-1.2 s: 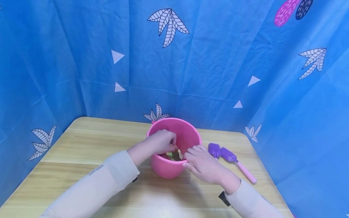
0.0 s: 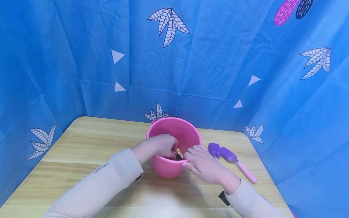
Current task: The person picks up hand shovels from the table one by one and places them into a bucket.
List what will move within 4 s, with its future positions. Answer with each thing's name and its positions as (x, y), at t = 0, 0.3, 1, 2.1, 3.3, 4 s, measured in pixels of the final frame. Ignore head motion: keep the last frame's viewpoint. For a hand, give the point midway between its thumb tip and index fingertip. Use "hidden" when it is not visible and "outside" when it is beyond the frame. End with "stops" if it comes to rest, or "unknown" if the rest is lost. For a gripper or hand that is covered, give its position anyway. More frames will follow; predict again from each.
left hand: (173, 156) (173, 157) (173, 157) (164, 139) (159, 158) (158, 158)

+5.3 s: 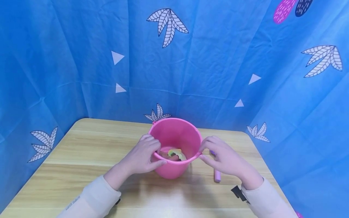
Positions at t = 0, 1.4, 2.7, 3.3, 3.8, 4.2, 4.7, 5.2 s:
pointed purple shovel with pink handle: (217, 163) (217, 163) (217, 163) (216, 158) (215, 158) (213, 157) (211, 157) (209, 156)
right hand: (197, 156) (212, 162) (211, 175) (211, 177) (209, 175) (207, 173) (207, 169) (203, 163)

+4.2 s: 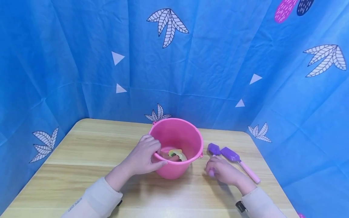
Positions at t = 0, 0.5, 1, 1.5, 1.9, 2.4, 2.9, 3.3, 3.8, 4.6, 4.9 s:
pointed purple shovel with pink handle: (213, 159) (211, 159) (210, 158) (212, 157) (213, 157) (214, 154) (215, 154) (215, 154) (217, 150) (222, 139) (222, 134)
right hand: (208, 174) (207, 170) (204, 164) (206, 156) (208, 153) (210, 151) (212, 148) (214, 146) (216, 140) (223, 128) (224, 122)

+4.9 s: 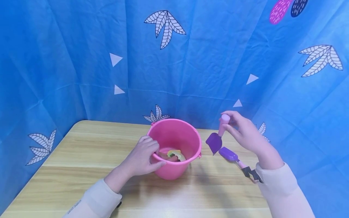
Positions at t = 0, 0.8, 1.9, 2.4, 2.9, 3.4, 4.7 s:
pointed purple shovel with pink handle: (220, 134) (218, 118) (190, 125) (183, 132) (179, 135) (176, 139) (175, 150)
right hand: (221, 122) (220, 105) (188, 116) (180, 124) (174, 131) (170, 136) (169, 155)

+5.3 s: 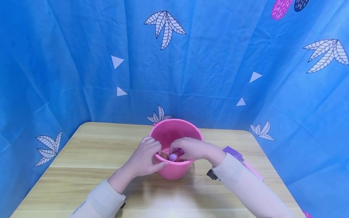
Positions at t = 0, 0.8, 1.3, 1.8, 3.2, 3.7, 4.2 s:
right hand: (172, 159) (172, 161) (176, 159) (179, 155) (210, 143) (218, 148) (227, 154)

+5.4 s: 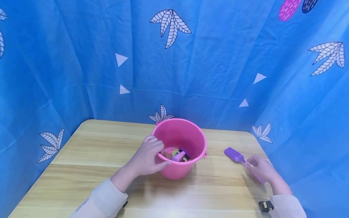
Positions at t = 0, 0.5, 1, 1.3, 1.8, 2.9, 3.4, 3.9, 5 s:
flat purple shovel with pink handle: (244, 162) (245, 163) (245, 163) (245, 163) (244, 159) (243, 150) (241, 147) (240, 146) (237, 143)
right hand: (245, 164) (248, 168) (250, 173) (249, 169) (251, 166) (244, 153) (243, 148) (245, 144) (241, 138)

